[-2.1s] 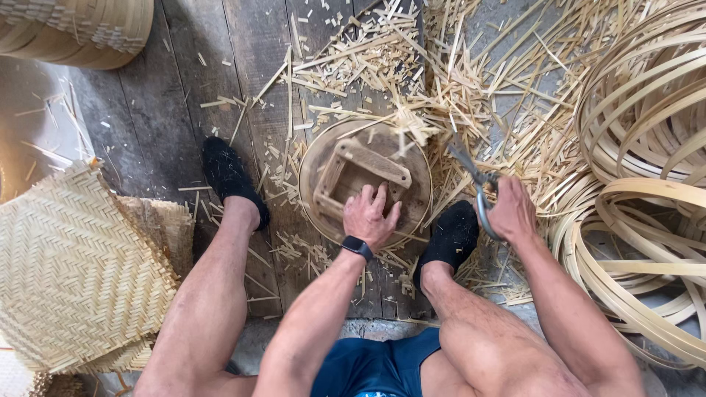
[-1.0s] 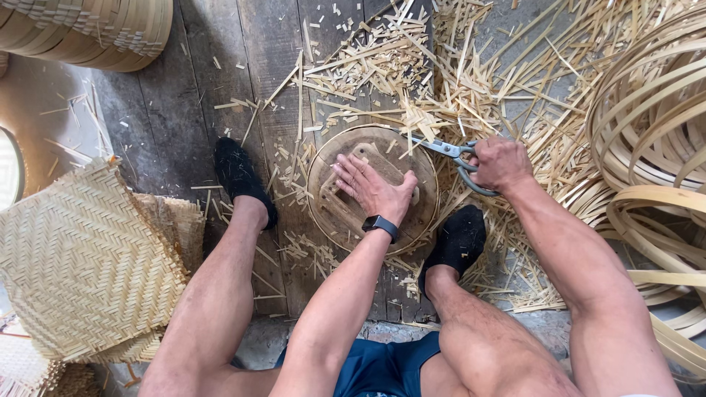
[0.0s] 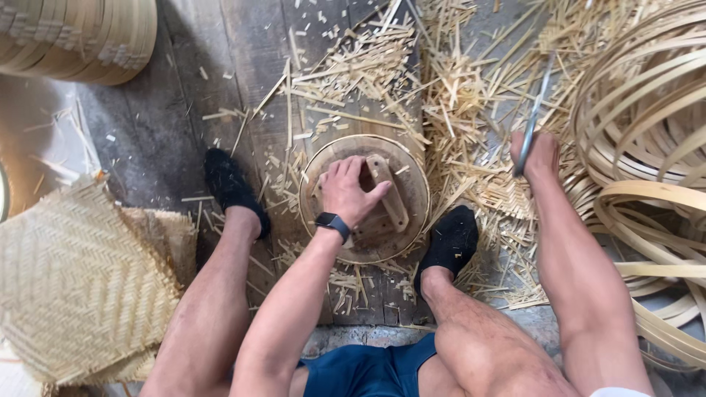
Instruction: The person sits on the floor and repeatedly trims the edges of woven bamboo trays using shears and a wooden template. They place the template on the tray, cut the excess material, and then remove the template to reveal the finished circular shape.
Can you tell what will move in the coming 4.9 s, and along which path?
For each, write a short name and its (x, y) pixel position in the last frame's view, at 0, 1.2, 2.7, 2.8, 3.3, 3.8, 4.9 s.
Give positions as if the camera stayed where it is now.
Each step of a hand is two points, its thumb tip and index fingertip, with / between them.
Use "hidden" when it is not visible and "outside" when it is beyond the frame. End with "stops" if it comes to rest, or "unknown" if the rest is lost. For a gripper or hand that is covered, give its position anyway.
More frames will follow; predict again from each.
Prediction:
metal shears: (532, 124) (488, 119) stops
round wooden template: (365, 198) (378, 201) (387, 161) (387, 169) (385, 168) (383, 172) (512, 249)
round woven bamboo tray: (365, 200) (369, 197) (383, 152) (383, 159) (381, 157) (374, 149) (346, 128)
left hand: (388, 188)/(363, 162) (397, 132)/(384, 123) (358, 203)/(351, 203) (358, 204)/(349, 204) (381, 215)/(376, 214) (362, 205)/(338, 196) (319, 180)/(333, 184)
right hand: (517, 137)/(522, 157) (424, 177)/(430, 175) (451, 166)/(458, 164) (452, 166)/(459, 165) (442, 183)/(454, 182) (403, 177)/(422, 145) (518, 207)/(500, 190)

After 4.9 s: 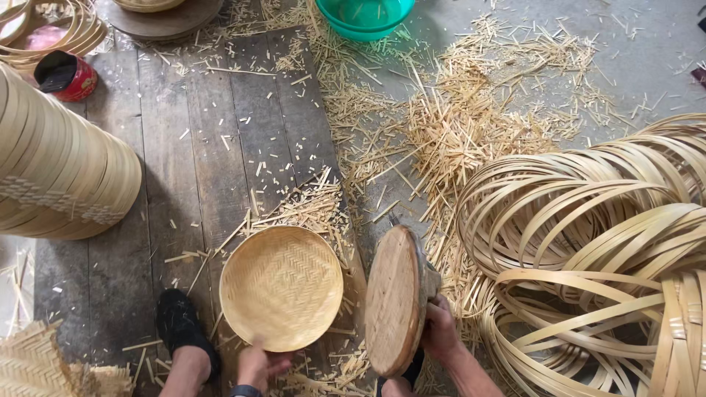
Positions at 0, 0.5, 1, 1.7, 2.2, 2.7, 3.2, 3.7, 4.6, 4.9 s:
round wooden template: (397, 300) (372, 296) (324, 293) (262, 298) hidden hidden hidden hidden hidden hidden
round woven bamboo tray: (281, 288) (196, 143) stops
square woven bamboo mat: (28, 366) (28, 366) (28, 366) outside (266, 322) (280, 302) (276, 299) (264, 297) (281, 290) (282, 282)
left hand: (258, 337)/(271, 342) (239, 242)/(226, 218) (212, 321)/(207, 289) (193, 347)/(191, 330) outside/(255, 393) (232, 325)/(228, 329) (234, 324)/(229, 328) (229, 323)/(222, 327) (239, 321)/(231, 316) (239, 318)/(231, 315)
right hand: (417, 309)/(402, 300) (395, 288)/(377, 274) (379, 273)/(357, 270) (360, 306)/(347, 319) (383, 275)/(355, 285) (358, 290)/(359, 284) (356, 286)/(359, 278) (302, 338)/(293, 307) (330, 301)/(334, 276) (354, 281)/(357, 278)

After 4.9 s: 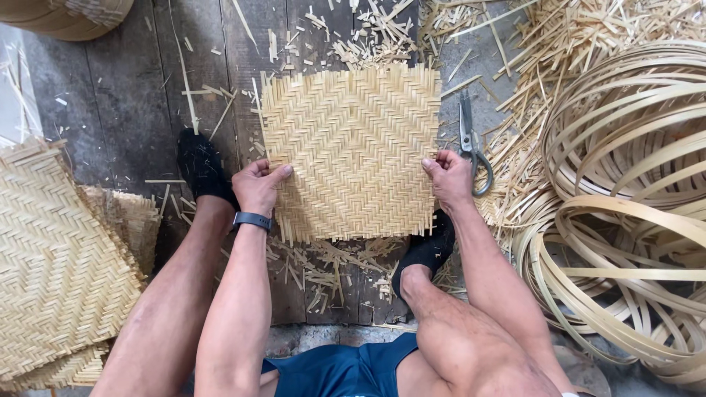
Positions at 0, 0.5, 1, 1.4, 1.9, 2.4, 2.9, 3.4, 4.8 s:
square woven bamboo mat: (351, 153) (353, 163) (356, 178) (351, 173) (366, 190) stops
bamboo hoop: hidden hidden hidden hidden outside outside (674, 260) (464, 191) (389, 187)
left hand: (289, 169)/(280, 163) (287, 173)/(256, 160) (359, 242)/(358, 243) (349, 236)/(354, 232) (385, 249)/(389, 252) (397, 261)/(398, 261) (432, 198)/(460, 204) (245, 191)/(279, 196) (256, 185)/(272, 212)
right hand: (423, 160)/(427, 157) (423, 165)/(429, 159) (359, 157)/(356, 89) (345, 153)/(345, 90) outside outside (431, 241)/(427, 233) (507, 149)/(499, 114) (549, 152)/(523, 189)

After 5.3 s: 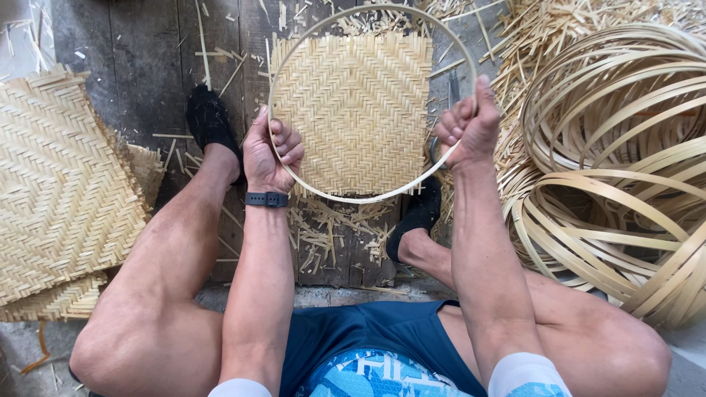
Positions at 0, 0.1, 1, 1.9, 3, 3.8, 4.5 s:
bamboo hoop: (373, 103) (381, 106) (413, 175) (383, 92) (348, 122) (346, 118) (349, 127)
left hand: (259, 108)/(274, 129) (265, 109)/(278, 132) (335, 127)/(337, 158) (264, 113)/(279, 124) (282, 130)/(276, 117) (283, 130)/(275, 125) (287, 127)/(282, 125)
right hand: (490, 76)/(472, 117) (496, 77)/(477, 115) (346, 135)/(388, 114) (498, 72)/(465, 84) (412, 118)/(414, 106) (409, 118)/(412, 111) (413, 121)/(416, 115)

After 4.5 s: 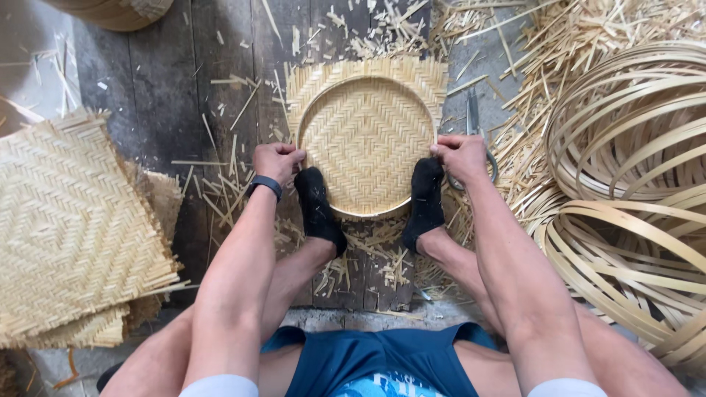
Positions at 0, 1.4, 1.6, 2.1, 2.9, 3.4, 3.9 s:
square woven bamboo mat: (366, 140) (366, 152) (370, 156) (365, 171) (375, 135) (362, 165) (374, 159)
bamboo hoop: (367, 146) (368, 156) (372, 158) (370, 170) (375, 136) (362, 166) (376, 157)
left hand: (304, 151)/(298, 148) (352, 82)/(352, 93) (354, 85)/(352, 97) (297, 124)/(304, 144) (276, 129)/(277, 142) (285, 152)/(299, 159) (328, 136)/(326, 131)
right hand: (436, 144)/(440, 136) (403, 89)/(408, 113) (407, 97)/(406, 116) (317, 110)/(341, 114) (529, 156)/(533, 151) (437, 144)/(417, 149) (441, 143)/(445, 135)

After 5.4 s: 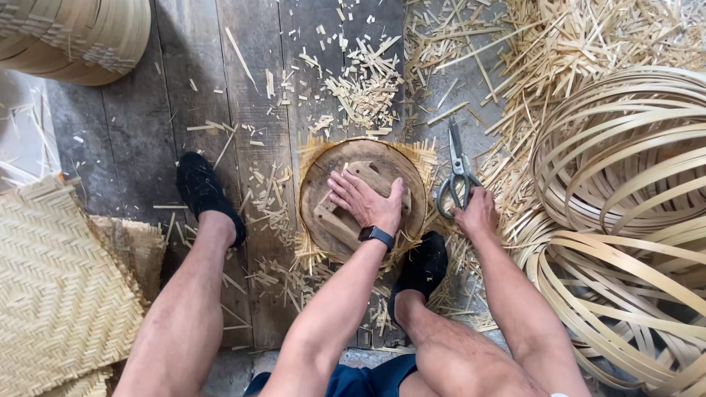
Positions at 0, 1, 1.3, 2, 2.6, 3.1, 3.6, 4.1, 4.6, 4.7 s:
metal shears: (459, 171) (429, 174) (424, 160) (434, 172) (410, 167) (406, 168) (409, 173) (415, 176) stops
round wooden template: (363, 201) (361, 185) (358, 186) (353, 190) (355, 199) (353, 203) (348, 206) (344, 209) stops
square woven bamboo mat: (363, 203) (361, 186) (358, 186) (353, 190) (354, 199) (352, 203) (347, 206) (343, 209) stops
bamboo hoop: (363, 202) (360, 186) (358, 186) (353, 190) (356, 199) (353, 203) (348, 206) (344, 209) stops
left hand: (401, 180)/(341, 169) (398, 203)/(386, 159) (394, 203)/(384, 159) (372, 225)/(386, 181) (356, 242)/(386, 209) (390, 229)/(359, 186) (376, 247)/(363, 195) (357, 260)/(364, 206) (365, 232)/(352, 185) (381, 215)/(338, 176)
right hand: (454, 213)/(472, 197) (447, 198)/(459, 185) (437, 177)/(452, 165) (447, 177)/(460, 174) (423, 185)/(444, 174) (434, 185)/(440, 175) (432, 179)/(442, 177) (429, 184)/(443, 183) (439, 180)/(448, 188) (433, 184)/(444, 184)

